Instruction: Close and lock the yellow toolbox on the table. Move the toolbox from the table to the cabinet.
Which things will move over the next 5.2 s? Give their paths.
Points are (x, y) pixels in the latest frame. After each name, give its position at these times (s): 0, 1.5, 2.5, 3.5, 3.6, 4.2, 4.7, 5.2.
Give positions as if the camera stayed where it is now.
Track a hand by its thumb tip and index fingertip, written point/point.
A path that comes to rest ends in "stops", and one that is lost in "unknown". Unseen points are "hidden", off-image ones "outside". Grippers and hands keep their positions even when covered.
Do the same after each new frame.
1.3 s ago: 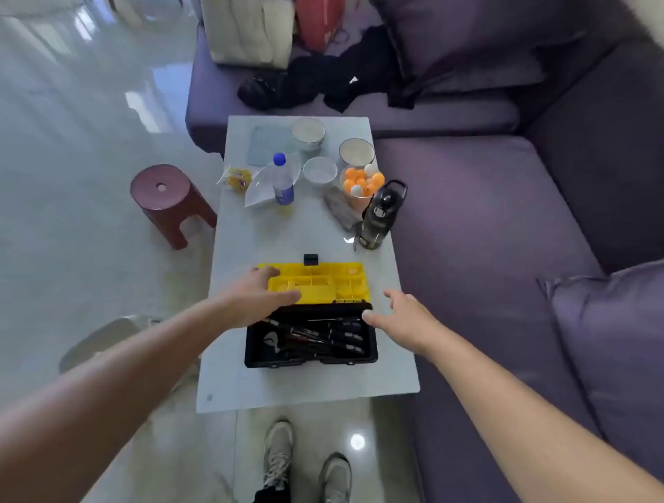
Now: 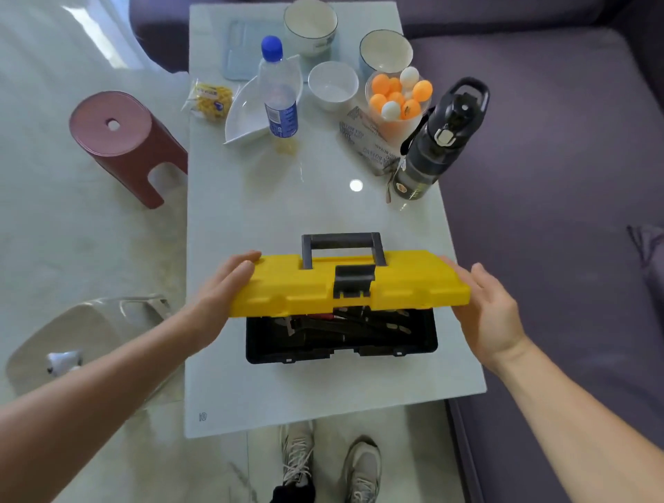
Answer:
left hand: (251, 267)/(269, 257) (331, 308)/(326, 270) unknown
right hand: (471, 265)/(434, 260) (376, 342)/(418, 334) outside unknown

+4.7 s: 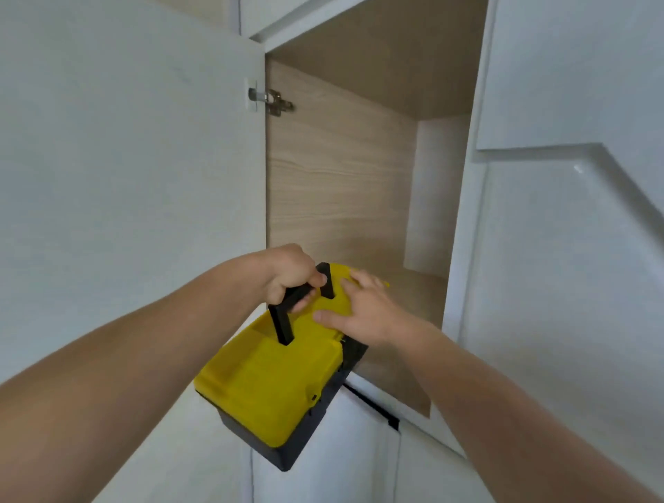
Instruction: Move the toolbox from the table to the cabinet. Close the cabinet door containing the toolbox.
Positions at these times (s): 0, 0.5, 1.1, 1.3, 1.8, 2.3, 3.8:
yellow and black toolbox: (290, 363) (337, 298) (336, 291) (346, 290) (377, 285) (383, 286) (383, 286)
white cabinet door: (124, 187) (124, 187) (124, 187) (124, 187) (124, 187) (124, 187) (290, 207)
left hand: (319, 285)/(315, 290) (366, 256)/(363, 260) (317, 313)/(341, 289) (330, 306)/(349, 283) (355, 294)/(371, 271) (62, 277)/(41, 245) (348, 383)/(312, 282)
right hand: (314, 312)/(341, 277) (338, 291)/(371, 274) (328, 305)/(338, 283) (342, 303)/(348, 285) (382, 299)/(385, 277) (241, 253)/(242, 211) (287, 213)/(266, 168)

